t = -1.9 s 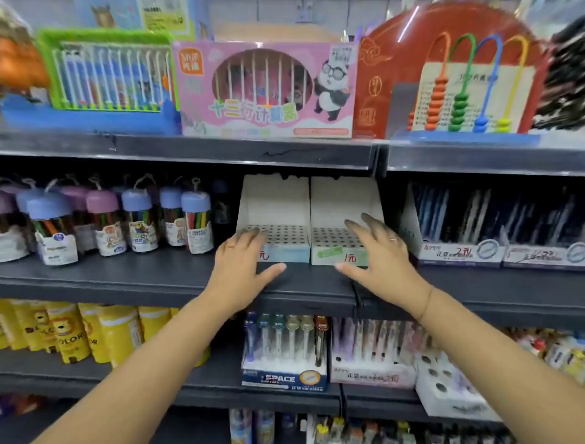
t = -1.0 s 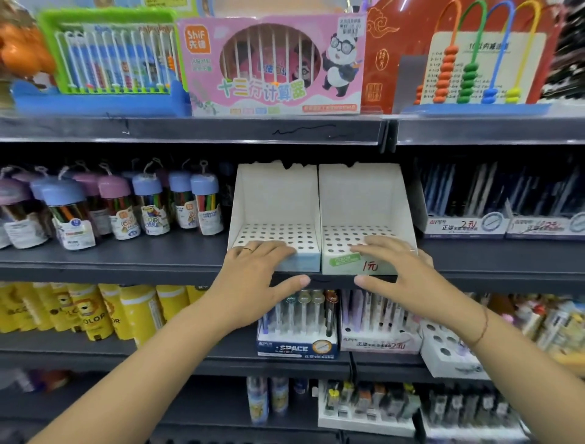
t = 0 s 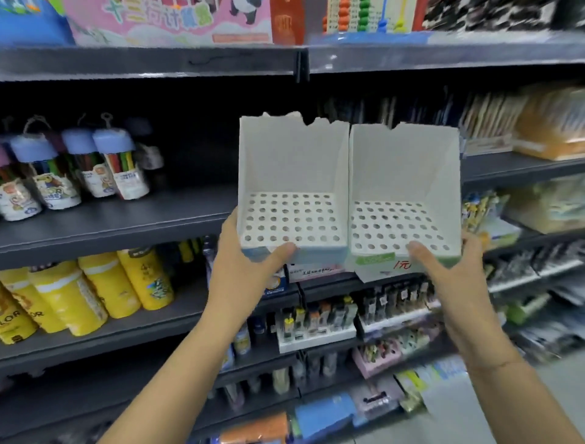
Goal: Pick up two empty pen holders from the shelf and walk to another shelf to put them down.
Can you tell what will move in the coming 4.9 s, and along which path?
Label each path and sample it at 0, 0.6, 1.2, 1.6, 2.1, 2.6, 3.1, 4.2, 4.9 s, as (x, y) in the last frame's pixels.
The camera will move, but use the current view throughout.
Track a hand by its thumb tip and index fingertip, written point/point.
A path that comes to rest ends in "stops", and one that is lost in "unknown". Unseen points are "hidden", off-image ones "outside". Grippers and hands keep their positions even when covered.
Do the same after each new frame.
white pen holder with blue front: (293, 192) (583, 325) outside outside outside outside outside outside outside
white pen holder with green front: (404, 198) outside outside outside outside outside outside outside outside
left hand: (291, 242)/(250, 201) (567, 367)/(514, 317) outside outside outside outside outside outside outside
right hand: (411, 241)/(439, 224) outside outside outside outside outside outside outside outside

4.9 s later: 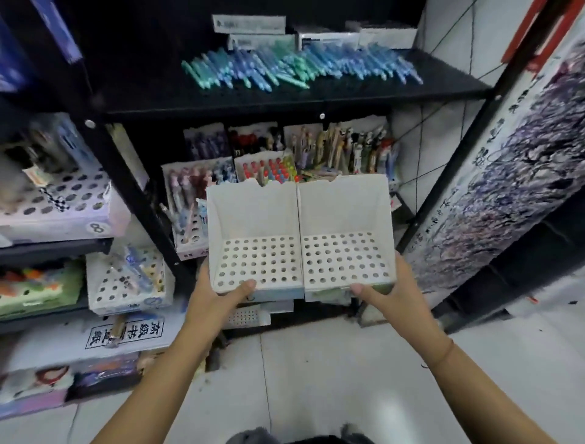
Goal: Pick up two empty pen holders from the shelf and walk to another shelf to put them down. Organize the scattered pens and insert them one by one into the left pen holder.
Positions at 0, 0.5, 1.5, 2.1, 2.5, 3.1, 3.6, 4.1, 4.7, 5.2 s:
white pen holder with blue front: (256, 241) (314, 151) outside outside stops
white pen holder with green front: (346, 238) (416, 131) outside outside outside stops
pile of blue and green pens: (302, 66) (302, 66) (302, 66) (302, 66) (302, 66) (310, 67) (314, 66) (317, 65) (320, 51) (316, 50)
left hand: (253, 279)/(224, 251) (297, 198)/(252, 174) outside (266, 4)/outside (266, 1)/outside (233, 37)/(193, 36) (283, 38)/(243, 27) (298, 40)/(258, 29) (319, 50)/(288, 28) (329, 86)/(314, 49)
right hand: (350, 284)/(370, 244) (422, 184)/(419, 142) outside (340, 12)/(351, 0) (337, 16)/(353, 4) (386, 47)/(405, 44) (349, 43)/(369, 35) (341, 50)/(363, 37) (352, 46)/(365, 32) (350, 49)/(361, 33)

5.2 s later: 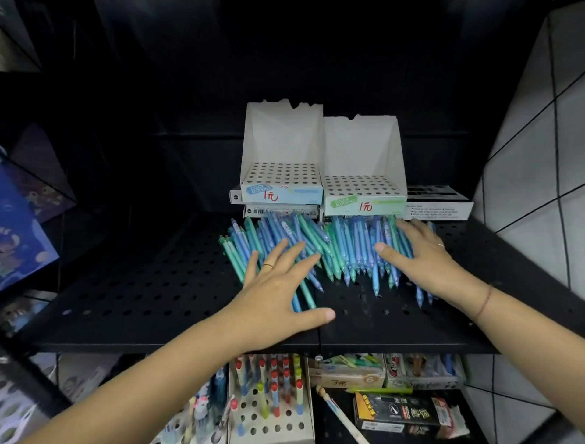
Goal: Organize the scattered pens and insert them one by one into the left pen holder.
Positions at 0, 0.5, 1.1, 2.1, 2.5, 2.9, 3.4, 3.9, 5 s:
white pen holder with blue front: (282, 155) (282, 155) (282, 155) (282, 155) (282, 157) (238, 163) (170, 228) (156, 236) (181, 226)
left hand: (335, 311)/(324, 249) (308, 271)/(303, 231) (304, 224)/(273, 210) (267, 183)/(240, 199) (260, 177)/(257, 185) (210, 198)/(209, 201) (130, 261)/(130, 266) (94, 259)/(94, 254) (90, 256)/(74, 241)
right hand: (375, 244)/(395, 216) (375, 245)/(393, 218) (367, 232)/(398, 215) (384, 234)/(405, 214) (383, 237)/(404, 215) (377, 232)/(399, 218) (376, 230)/(396, 211) (244, 252)/(253, 220) (231, 261)/(242, 246)

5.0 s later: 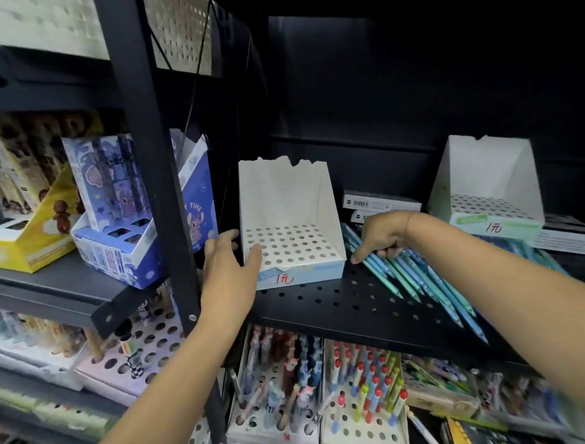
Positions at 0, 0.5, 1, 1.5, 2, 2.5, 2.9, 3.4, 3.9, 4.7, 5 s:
light blue pen: hidden (371, 211) (320, 197) (293, 177) (278, 190) (276, 193) stops
lavender-blue pen: hidden (363, 210) (312, 188) (248, 192) (255, 191) (267, 191) (308, 165) (287, 188) (284, 195) stops
sky blue pen: hidden (360, 207) (291, 189) (238, 192) (245, 191) (257, 193) (252, 192) (254, 190) (263, 198) (296, 185) (295, 188)
mint green pen: hidden (361, 236) (293, 205) (233, 213) (235, 215) (242, 214) (239, 214) (241, 214) (250, 216) (245, 210) (245, 211)
left hand: (254, 239)/(234, 225) (305, 209)/(272, 188) (306, 217)/(323, 231) (253, 221)/(266, 219) (252, 223)/(266, 217) (257, 223)/(272, 223) (255, 222)/(267, 215) (257, 222)/(269, 214) (263, 223)/(277, 224) (251, 220)/(269, 234) (250, 220)/(269, 234)
right hand: (352, 262)/(367, 249) (346, 210)/(359, 224) (304, 195)/(297, 213) (288, 169)/(306, 113) (274, 178)/(270, 139) (273, 176)/(263, 155) (320, 130)/(312, 124) (287, 162)/(285, 149) (268, 160)/(260, 160) (295, 158)/(293, 133) (294, 160)/(288, 138)

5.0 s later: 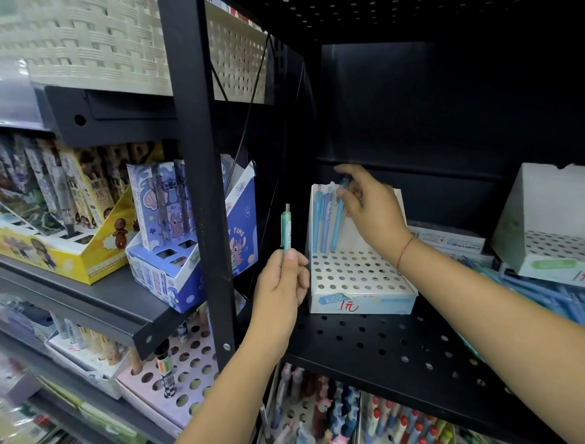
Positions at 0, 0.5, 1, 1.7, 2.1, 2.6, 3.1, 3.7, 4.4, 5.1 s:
mint green pen: (286, 238) (297, 238) (360, 197) (350, 220) stops
left hand: (292, 249)/(309, 265) (300, 252)/(318, 265) (330, 272)/(307, 237) (328, 276)/(312, 236) (327, 276)/(311, 237) (328, 276)/(308, 237) (326, 277)/(308, 239) (326, 277)/(311, 239) (325, 277)/(312, 240) (334, 260)/(309, 226)
right hand: (340, 187)/(335, 165) (335, 188)/(331, 169) (376, 151)/(369, 150) (351, 198)/(354, 183) (410, 212)/(419, 213) (418, 270)/(438, 271) (415, 267)/(432, 262) (426, 295)/(454, 293) (418, 313)/(450, 307) (436, 248)/(483, 260)

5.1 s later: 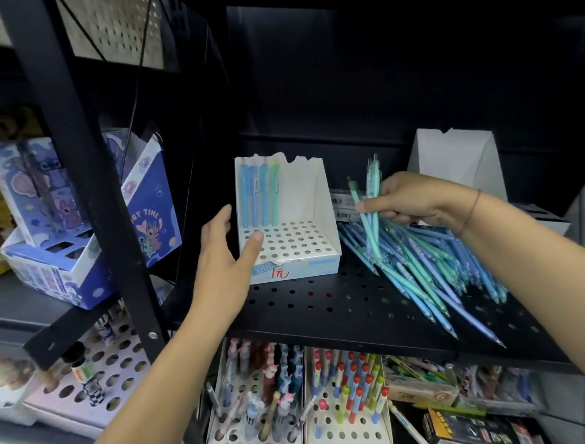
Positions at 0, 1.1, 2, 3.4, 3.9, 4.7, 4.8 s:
teal green pen: (363, 216) (298, 173) (284, 193) stops
mint green pen: (376, 203) (242, 210) (259, 202) (295, 192) stops
lavender-blue pen: hidden (233, 206) (249, 202) (252, 203) (257, 203) (309, 181) (308, 185)
mint green pen: hidden (225, 216) (236, 215) (240, 217) (245, 221) (243, 213) (243, 214)
left hand: (258, 230)/(231, 199) (243, 228)/(259, 230) (250, 231)/(268, 229) (252, 231)/(270, 226) (256, 232)/(272, 244) (246, 228)/(249, 254) (246, 227)/(248, 255)
right hand: (351, 208)/(386, 213) (292, 163)/(301, 113) (287, 175)/(280, 154) (293, 171)/(293, 155) (260, 187)/(250, 176) (307, 157)/(312, 140) (305, 160)/(309, 143)

